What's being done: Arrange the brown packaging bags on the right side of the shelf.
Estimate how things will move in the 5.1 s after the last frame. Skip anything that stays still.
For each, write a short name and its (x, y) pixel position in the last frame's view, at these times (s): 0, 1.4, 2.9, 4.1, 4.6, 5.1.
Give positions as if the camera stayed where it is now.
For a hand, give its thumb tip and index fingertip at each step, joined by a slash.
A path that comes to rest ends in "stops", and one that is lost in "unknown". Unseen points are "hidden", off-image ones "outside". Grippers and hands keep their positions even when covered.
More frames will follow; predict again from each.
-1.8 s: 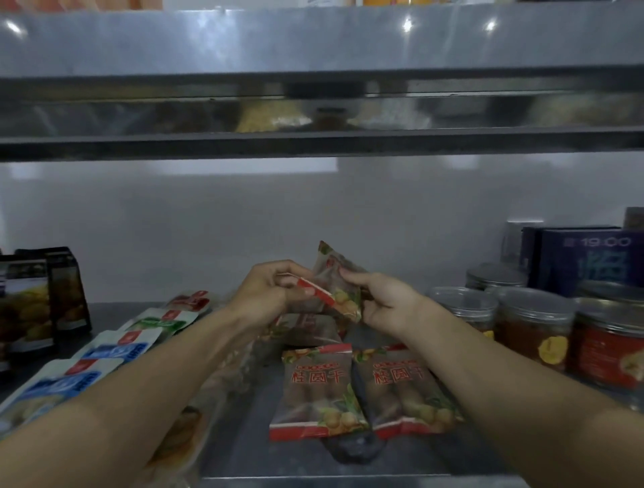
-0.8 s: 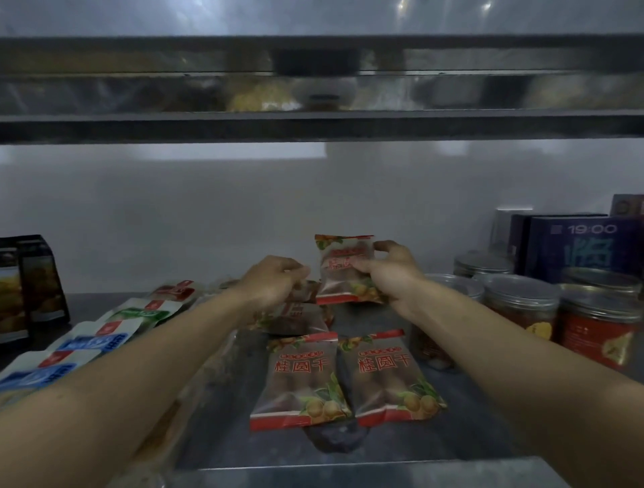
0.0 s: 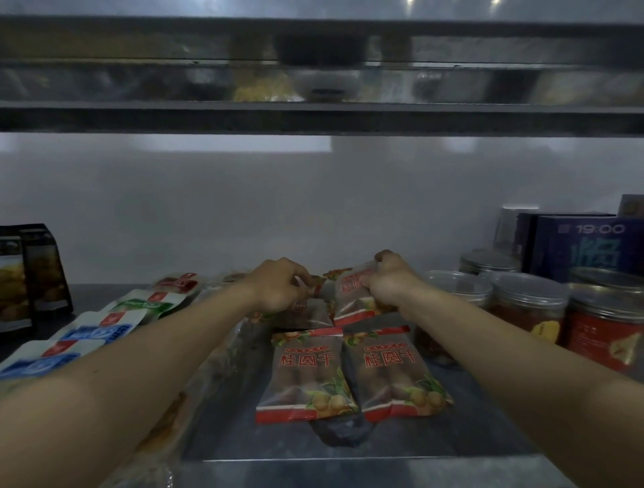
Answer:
brown dried longan bag with red trim: (357, 295) (371, 320) stops
brown dried longan bag with red trim: (302, 313) (292, 283) (292, 316) stops
brown dried longan bag with red trim: (337, 276) hidden (348, 280) (358, 281) (356, 283) (345, 284)
left hand: (312, 288)/(314, 282) (263, 274)/(255, 251) (296, 282)/(283, 274) (309, 280)/(306, 274) (312, 279)/(309, 271) (305, 279)/(293, 274)
right hand: (366, 278)/(373, 261) (281, 290)/(308, 278) (340, 263)/(352, 253) (340, 280)/(365, 278) (338, 271)/(355, 266) (315, 270)/(332, 259)

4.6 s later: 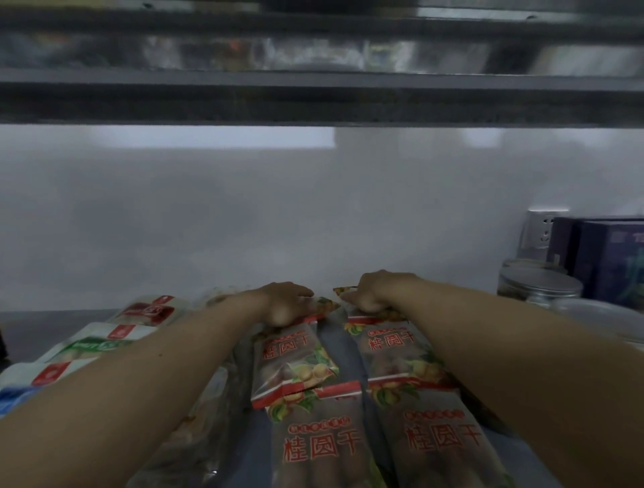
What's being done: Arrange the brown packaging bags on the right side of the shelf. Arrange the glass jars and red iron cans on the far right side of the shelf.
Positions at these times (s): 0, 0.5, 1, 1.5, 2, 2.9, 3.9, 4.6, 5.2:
brown dried longan bag with red trim: (291, 362) (291, 362) (309, 370) (316, 360) (316, 360) (318, 360) (329, 371) stops
brown dried longan bag with red trim: (310, 310) (295, 309) (292, 310) (299, 311) (307, 310) (311, 305) stops
left hand: (316, 303)/(311, 290) (309, 306)/(292, 296) (320, 355)/(303, 323) (300, 312)/(287, 300) (295, 305)/(302, 292) (317, 331)/(302, 311) (338, 363)/(315, 328) (350, 381)/(328, 342) (364, 385)/(342, 286)
right hand: (347, 291)/(365, 282) (319, 293)/(338, 275) (300, 338)/(299, 320) (316, 310)/(313, 301) (324, 315)/(317, 311) (303, 319)/(311, 305) (323, 343)/(342, 320) (341, 363)/(356, 348) (395, 400)/(385, 298)

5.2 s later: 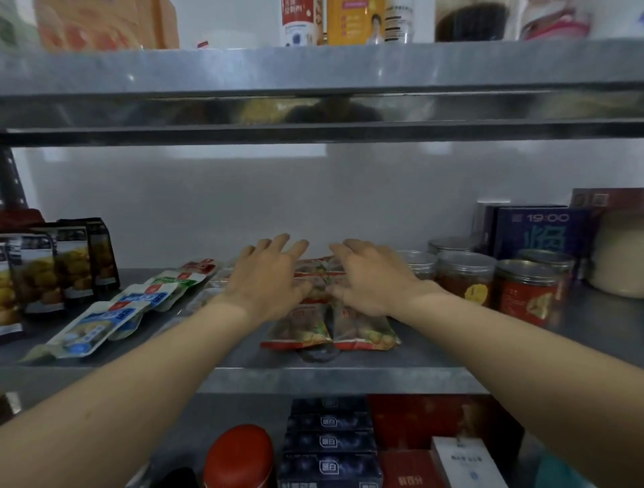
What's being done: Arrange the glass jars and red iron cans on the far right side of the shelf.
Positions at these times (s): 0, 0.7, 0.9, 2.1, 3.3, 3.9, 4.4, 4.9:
clear jar with brown and yellow label: (415, 270) (415, 270) (415, 270) (423, 273) (438, 260) stops
clear jar with brown and yellow label: (465, 281) (465, 281) (465, 281) (466, 291) (464, 300) (469, 308) (470, 306) (469, 301)
left hand: (313, 275)/(307, 233) (403, 306)/(387, 257) (425, 291)/(406, 248) (423, 267)/(415, 249) (456, 317)/(450, 260) (471, 314)/(452, 267) (467, 315)/(454, 263) (415, 251)/(415, 226)
right hand: (326, 281)/(329, 239) (425, 303)/(431, 260) (457, 292)/(452, 249) (456, 284)/(458, 259) (451, 287)/(453, 259) (459, 292)/(455, 263) (460, 293)/(454, 263) (425, 239)/(425, 222)

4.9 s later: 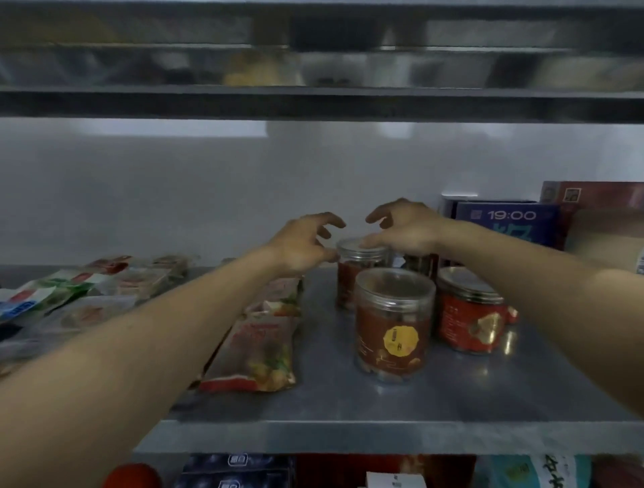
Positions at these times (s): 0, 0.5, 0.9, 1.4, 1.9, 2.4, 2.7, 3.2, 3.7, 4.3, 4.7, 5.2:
clear jar with brown and yellow label: (361, 272) (351, 271) (344, 259) (345, 256) (350, 242) stops
clear jar with brown and yellow label: (418, 265) (418, 265) (418, 265) (418, 265) (418, 265) (393, 254) (369, 245) (363, 228) (357, 217) (356, 229) (358, 241) (357, 262)
left hand: (343, 255)/(347, 223) (354, 258)/(355, 235) (347, 249)/(349, 234) (348, 246)/(349, 232) (353, 233)/(358, 211) (369, 247)/(366, 218) (390, 249)/(370, 210) (364, 223)/(342, 189) (365, 224)/(350, 197) (361, 230)/(349, 207) (358, 246)/(347, 222) (363, 272)/(342, 241)
right hand: (354, 239)/(362, 218) (340, 247)/(358, 246) (334, 239)/(351, 239) (335, 236)/(352, 238) (373, 233)/(387, 219) (360, 245)/(389, 226) (345, 214)/(380, 215) (341, 204)/(362, 209) (355, 204)/(356, 200) (351, 217)/(360, 204) (349, 231)/(362, 217) (354, 257)/(360, 245)

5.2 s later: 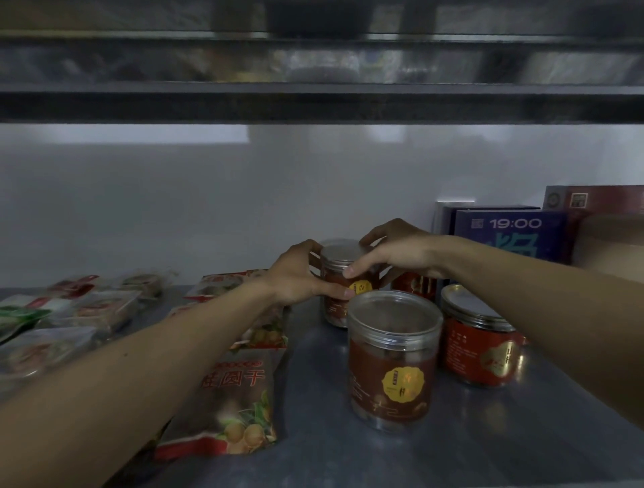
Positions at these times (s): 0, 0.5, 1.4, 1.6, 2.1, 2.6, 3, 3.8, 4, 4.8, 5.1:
clear jar with brown and yellow label: (393, 359) (393, 359) (393, 359) (393, 359) (378, 361) (372, 365) (370, 365) (377, 366) stops
left hand: (357, 293)/(332, 255) (349, 303)/(335, 267) (339, 298)/(321, 251) (340, 287)/(328, 259) (368, 361)/(353, 293) (360, 361)/(346, 297) (357, 361)/(344, 300) (366, 362)/(350, 298) (366, 362)/(349, 296) (378, 357)/(357, 274) (455, 353)/(431, 265)
right hand: (345, 276)/(352, 260) (346, 289)/(358, 265) (372, 247)/(386, 236) (380, 271)/(388, 265) (372, 310)/(374, 295) (369, 309)/(368, 298) (368, 306)/(373, 288) (371, 304)/(375, 290) (376, 304)/(380, 288) (400, 306)/(410, 258) (491, 342)/(494, 262)

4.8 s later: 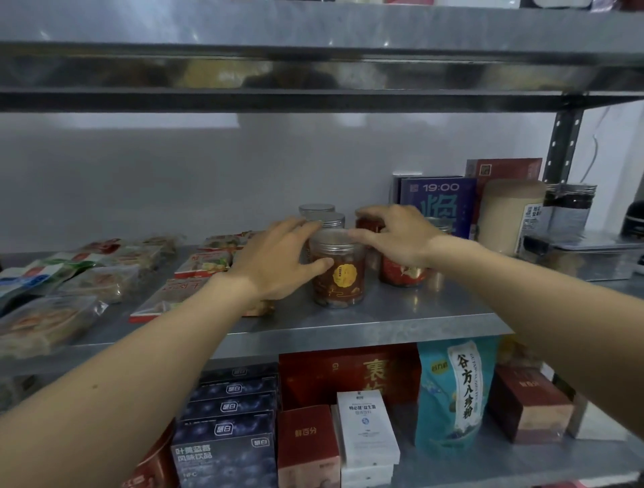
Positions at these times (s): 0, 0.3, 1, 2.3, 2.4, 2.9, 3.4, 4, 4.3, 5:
red can with gold label: (369, 225) (369, 225) (369, 225) (372, 229) (374, 229) (376, 229) (385, 222) (391, 221) (394, 220) hidden
red can with gold label: (439, 232) (439, 232) (439, 232) (439, 232) (439, 232) (439, 232) (439, 232) (439, 240) (425, 239) (396, 234)
left hand: (333, 254)/(322, 212) (372, 246)/(364, 204) (405, 203)/(392, 180) (371, 216)/(368, 209) (372, 215)/(369, 209) (374, 216)/(371, 212) (399, 207)/(394, 205) (438, 229)/(420, 240) (409, 221)/(395, 219) (390, 224)/(393, 204)
right hand: (345, 226)/(355, 204) (394, 243)/(404, 204) (416, 214)/(410, 190) (368, 222)/(369, 207) (370, 222)/(370, 206) (373, 222)/(373, 207) (392, 213)/(386, 193) (422, 232)/(414, 219) (408, 229)/(407, 222) (393, 221)/(389, 212)

